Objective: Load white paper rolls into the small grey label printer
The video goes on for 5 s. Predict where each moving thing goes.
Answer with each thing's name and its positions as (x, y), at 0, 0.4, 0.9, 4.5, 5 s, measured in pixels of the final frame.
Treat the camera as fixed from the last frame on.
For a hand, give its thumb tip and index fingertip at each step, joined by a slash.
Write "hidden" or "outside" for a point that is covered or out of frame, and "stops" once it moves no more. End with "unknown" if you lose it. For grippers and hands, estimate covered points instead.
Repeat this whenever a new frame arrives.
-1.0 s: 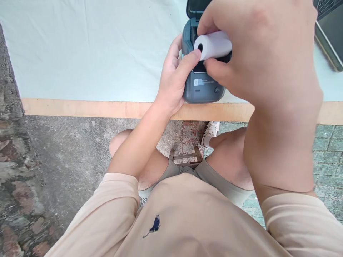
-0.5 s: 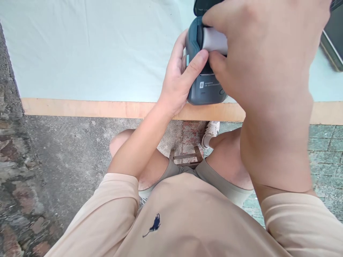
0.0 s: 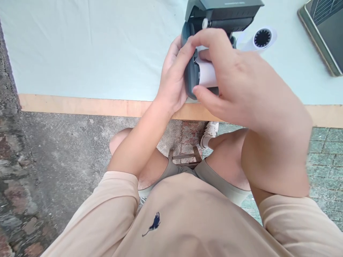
small grey label printer: (206, 50) (209, 54) (218, 59) (216, 64) (216, 62)
white paper roll with narrow core: (206, 71) (213, 66) (214, 82) (297, 37) (274, 53)
white paper roll with wide black ribbed core: (257, 41) (257, 41) (257, 41) (257, 41) (257, 50)
left hand: (194, 42)/(200, 38) (202, 56)/(203, 31) (195, 64)/(200, 22) (188, 52)/(195, 58) (187, 52)/(194, 52)
right hand: (207, 90)/(195, 50) (230, 76)/(202, 43) outside (274, 56)/(314, 11) (253, 65)/(251, 32)

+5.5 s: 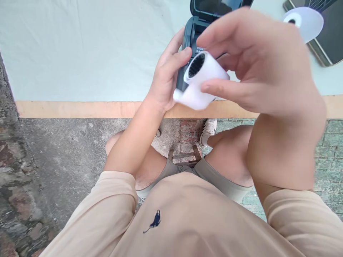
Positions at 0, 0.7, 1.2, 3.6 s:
small grey label printer: (201, 44) (201, 61) (198, 57) (200, 55)
white paper roll with wide black ribbed core: (204, 77) (212, 55) (198, 53) (201, 48)
left hand: (188, 48)/(194, 34) (193, 54)/(206, 30) (181, 46)/(190, 20) (178, 45)/(183, 20)
right hand: (215, 86)/(207, 50) (203, 65)/(206, 31) (193, 88)/(193, 59) (240, 2)/outside

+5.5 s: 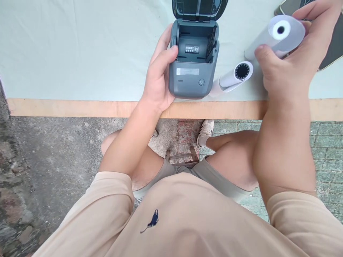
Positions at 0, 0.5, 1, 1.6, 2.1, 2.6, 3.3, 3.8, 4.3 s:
small grey label printer: (195, 57) (192, 61) (190, 61) (192, 57) (199, 62) (199, 60) (196, 56) (196, 61) (197, 64)
white paper roll with narrow core: (273, 38) (213, 37) (195, 48) (191, 55) (197, 60) (193, 79) (194, 76) (195, 46) (193, 42)
left hand: (175, 46)/(180, 27) (181, 53)/(187, 23) (174, 47)/(186, 28) (181, 53)/(178, 24) (185, 72)/(184, 28) (183, 71)/(180, 23) (168, 47)/(182, 47) (160, 43)/(179, 63) (176, 50)/(186, 64)
right hand: (261, 55)/(288, 19) (205, 55)/(205, 24) (201, 63)/(202, 47) (205, 76)/(189, 61) unknown

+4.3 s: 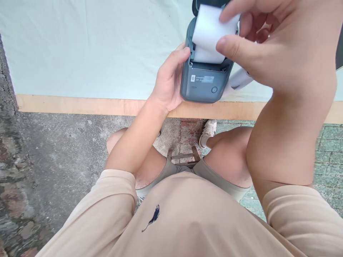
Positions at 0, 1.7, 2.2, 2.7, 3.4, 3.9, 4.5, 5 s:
small grey label printer: (208, 63) (206, 56) (207, 57) (205, 52) (208, 59) stops
white paper roll with narrow core: (212, 39) (240, 67) stops
white paper roll with wide black ribbed core: (240, 79) (240, 79) (243, 76) (218, 70) (211, 55) (209, 63) (206, 78) (212, 53)
left hand: (189, 48)/(196, 63) (180, 45)/(190, 62) (185, 43)/(194, 62) (195, 48)/(204, 47) (203, 62)/(205, 45) (185, 44)/(202, 48) (183, 45)/(193, 53) (182, 45)/(189, 50)

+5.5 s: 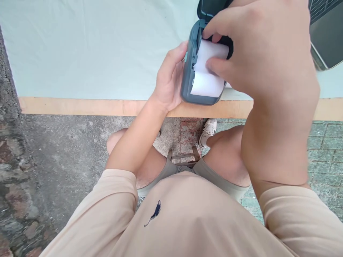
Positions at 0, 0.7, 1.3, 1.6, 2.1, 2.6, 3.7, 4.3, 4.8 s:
small grey label printer: (206, 63) (202, 55) (205, 58) (205, 58) (204, 57) (203, 56) (199, 60) (202, 58) (198, 52)
white paper roll with narrow core: (235, 66) (235, 66) (235, 66) (238, 62) (237, 63) hidden (207, 55) (202, 57) (197, 50)
white paper roll with wide black ribbed core: (212, 61) (245, 40) (279, 18) (280, 14) stops
left hand: (180, 42)/(192, 66) (185, 44)/(194, 47) (184, 47)/(194, 51) (184, 46)/(191, 54) (184, 47)/(192, 53) (188, 46)/(201, 41) (193, 55)/(203, 41) (196, 62)/(204, 37) (190, 57)/(189, 23)

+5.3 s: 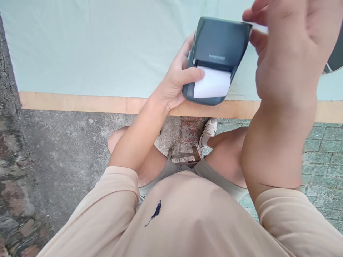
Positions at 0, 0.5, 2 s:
small grey label printer: (215, 61) (209, 58) (212, 53)
white paper roll with narrow core: (212, 82) (203, 79) (209, 72)
left hand: (203, 72)/(214, 40) (189, 43)/(201, 51) (189, 43)/(203, 40)
right hand: outside (218, 52)/(222, 12) (250, 44)/(228, 72)

